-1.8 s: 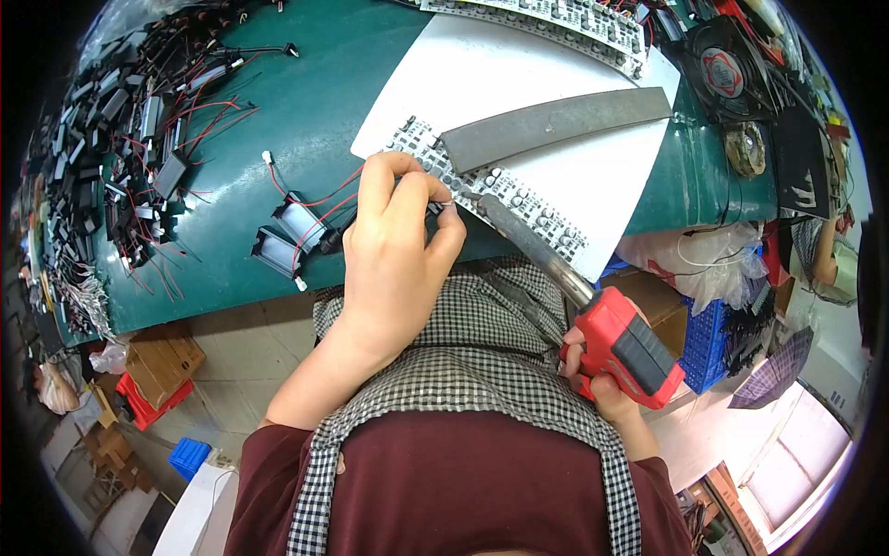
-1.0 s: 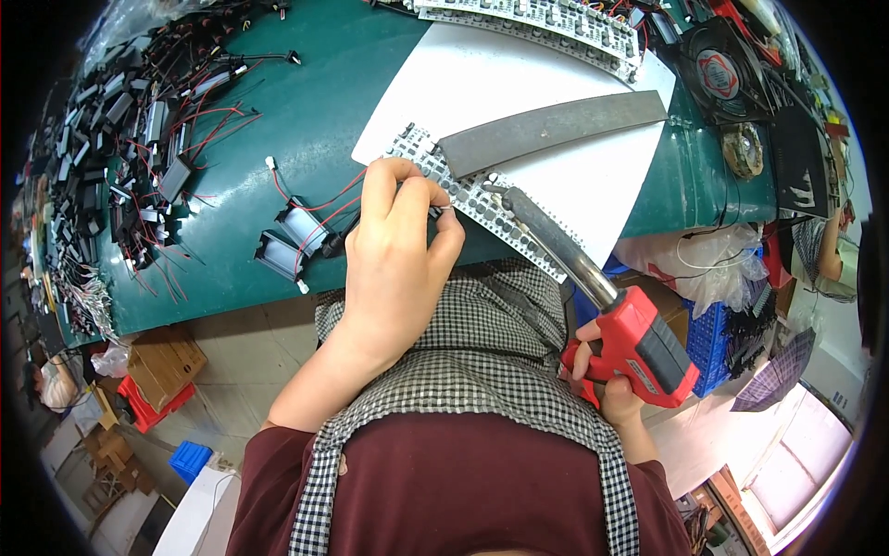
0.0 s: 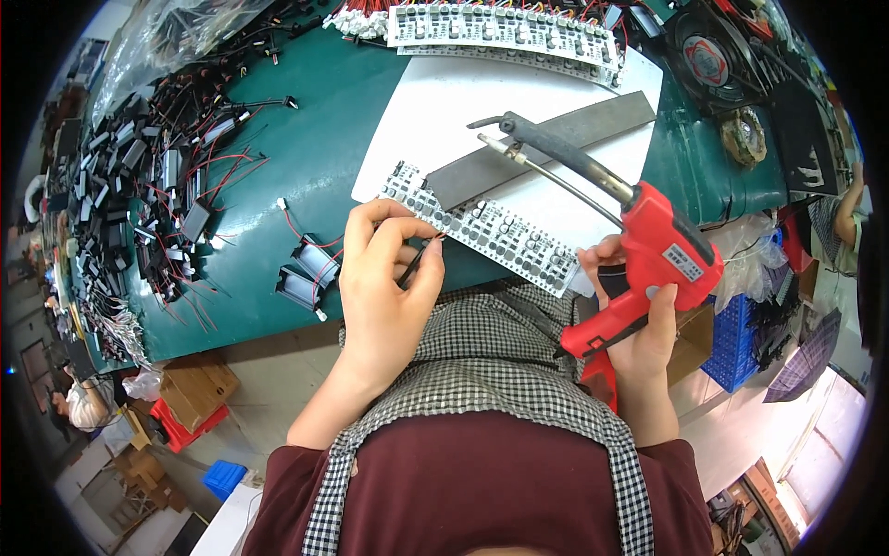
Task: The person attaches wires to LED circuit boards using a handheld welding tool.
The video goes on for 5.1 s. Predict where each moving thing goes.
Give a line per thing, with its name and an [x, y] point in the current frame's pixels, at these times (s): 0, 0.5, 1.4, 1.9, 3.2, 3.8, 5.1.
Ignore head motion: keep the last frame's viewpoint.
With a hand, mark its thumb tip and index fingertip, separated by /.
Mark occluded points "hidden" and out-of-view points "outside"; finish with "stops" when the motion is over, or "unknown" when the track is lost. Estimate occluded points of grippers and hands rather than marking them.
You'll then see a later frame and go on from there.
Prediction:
red soldering gun: [661, 250] [653, 248] [658, 245] [659, 244] [674, 277] [629, 356] [617, 361]
right hand: [675, 289]/[620, 225] [663, 288]/[615, 223] [666, 287]/[619, 223] [668, 284]/[619, 222] [677, 328]/[623, 256] [588, 406]/[602, 318] [569, 403]/[592, 321]

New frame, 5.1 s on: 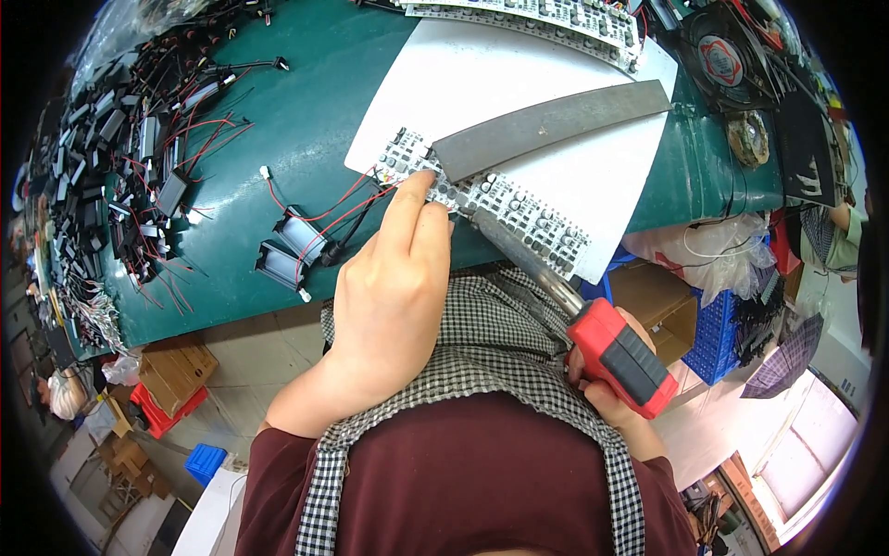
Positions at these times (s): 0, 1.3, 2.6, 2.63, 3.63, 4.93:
red soldering gun: [617, 350] [640, 349] [745, 323] [747, 324] [748, 339] [667, 192]
flat gray metal bar: [551, 121] [551, 121] [551, 121] [551, 121] [564, 99] [530, 134]
left hand: [435, 230]/[434, 216] [425, 234]/[427, 215] [451, 205]/[444, 179] [456, 191]/[450, 161] [524, 110]/[524, 83] [486, 237]/[515, 195]
right hand: [566, 391]/[591, 308] [595, 404]/[598, 306] [739, 355]/[723, 292] [740, 355]/[725, 295] [741, 358]/[729, 306] [625, 207]/[693, 149]

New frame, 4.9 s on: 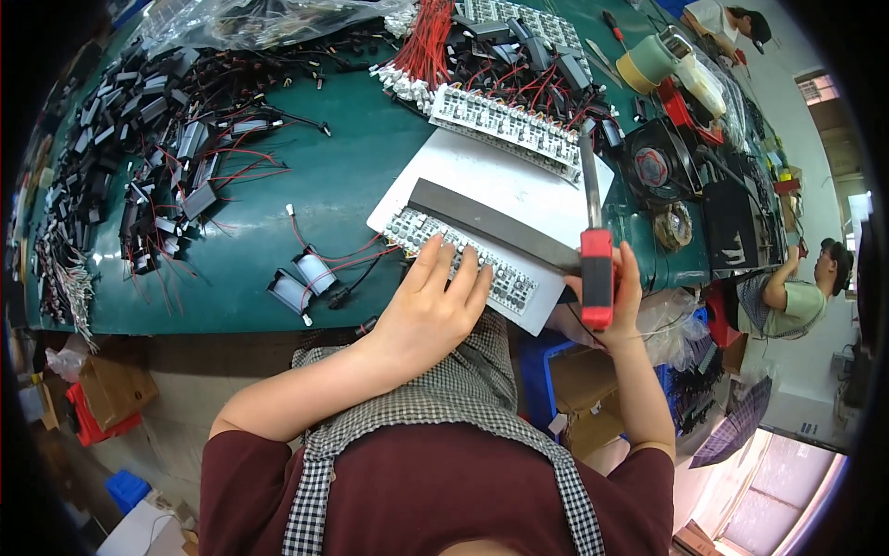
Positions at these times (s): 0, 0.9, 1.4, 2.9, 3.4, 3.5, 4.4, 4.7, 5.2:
red soldering gun: [597, 271] [611, 307] [603, 314] [657, 372] [598, 299] [555, 312] stops
flat gray metal bar: [497, 225] [496, 241] [494, 243] stops
black cable with colored leads: hidden hidden hidden [341, 179] [477, 324] [473, 326] [447, 339] [448, 341] [452, 356]
left hand: [456, 299]/[481, 269] [445, 310]/[464, 276] [396, 277]/[408, 254] [367, 192]/[388, 164] [467, 332]/[485, 310] [418, 258]/[434, 209] [446, 347]/[446, 327] [445, 354]/[446, 328] [446, 368]/[453, 345]
right hand: [564, 286]/[617, 237] [570, 308]/[635, 276] [555, 317]/[628, 279] [593, 385]/[627, 348] [507, 334]/[529, 275] [509, 324]/[556, 232] [470, 343]/[558, 263] [470, 344]/[561, 258] [471, 351]/[504, 307]

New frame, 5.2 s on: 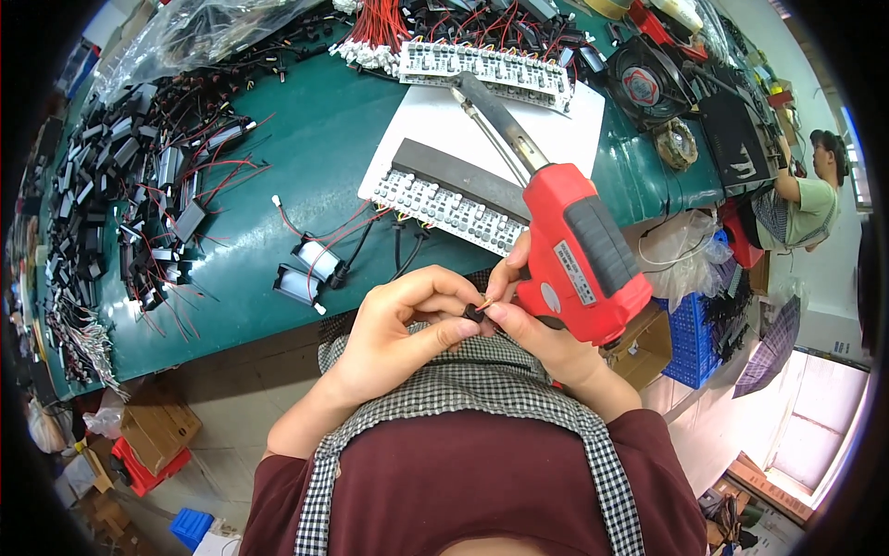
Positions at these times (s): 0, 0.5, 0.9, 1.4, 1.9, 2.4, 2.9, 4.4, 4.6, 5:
red soldering gun: [579, 247] [582, 241] [572, 240] [578, 254] [580, 252] [580, 267] [575, 276] [635, 328] [630, 331] [614, 325]
black cable with colored leads: [474, 313] [465, 304] [464, 300] [467, 297] [467, 302] [468, 306] [465, 299] [444, 259] [436, 255] [439, 252]
left hand: [470, 327]/[473, 301] [461, 313]/[466, 289] [464, 308]/[467, 289] [463, 305]/[469, 287] [468, 308]/[464, 289] [465, 318]/[467, 298] [457, 309]/[445, 291] [446, 266]/[434, 246] stops
right hand: [493, 304]/[518, 251] [484, 301]/[544, 186] [486, 295]/[556, 186] [492, 294]/[580, 192] [486, 294]/[568, 193] [482, 302]/[562, 187] [487, 296]/[554, 208] [586, 367]/[576, 324] [580, 369]/[580, 312] [572, 367]/[573, 305]

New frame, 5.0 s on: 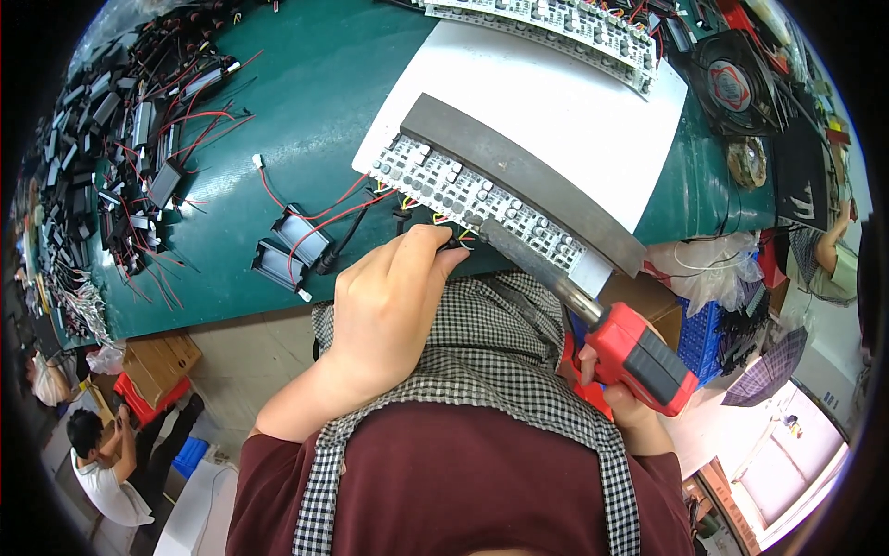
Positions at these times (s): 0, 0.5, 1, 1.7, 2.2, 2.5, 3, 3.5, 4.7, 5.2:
red soldering gun: [635, 353] [635, 349] [632, 346] [632, 349] [644, 346] [646, 345] [647, 343] [643, 351] [627, 361] [656, 348]
right hand: [579, 387]/[596, 316] [583, 382]/[599, 313] [579, 379]/[597, 310] [581, 380]/[602, 309] [595, 388]/[600, 309] [612, 393]/[595, 313] [628, 392]/[588, 333] [606, 396]/[602, 314] [572, 398]/[595, 326] [630, 392]/[599, 320]

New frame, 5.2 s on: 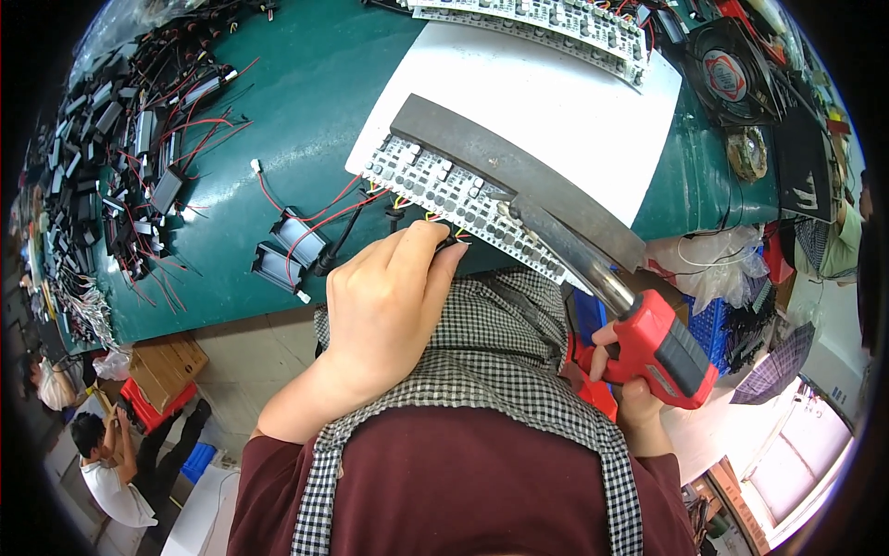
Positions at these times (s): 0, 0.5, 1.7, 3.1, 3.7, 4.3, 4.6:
red soldering gun: [658, 345] [662, 267] [624, 367] [635, 371] [658, 257] [637, 254] [636, 252]
left hand: [454, 249]/[438, 241] [453, 252]/[439, 238] [455, 251]/[448, 242] [459, 250]/[450, 241] [450, 251]/[446, 237] [457, 245]/[455, 237] [459, 240]/[458, 236]
right hand: [632, 391]/[600, 318] [652, 320]/[604, 239] [574, 406]/[589, 327] [584, 411]/[594, 333] [651, 311]/[604, 234] [629, 307]/[589, 235] [631, 301]/[589, 223]

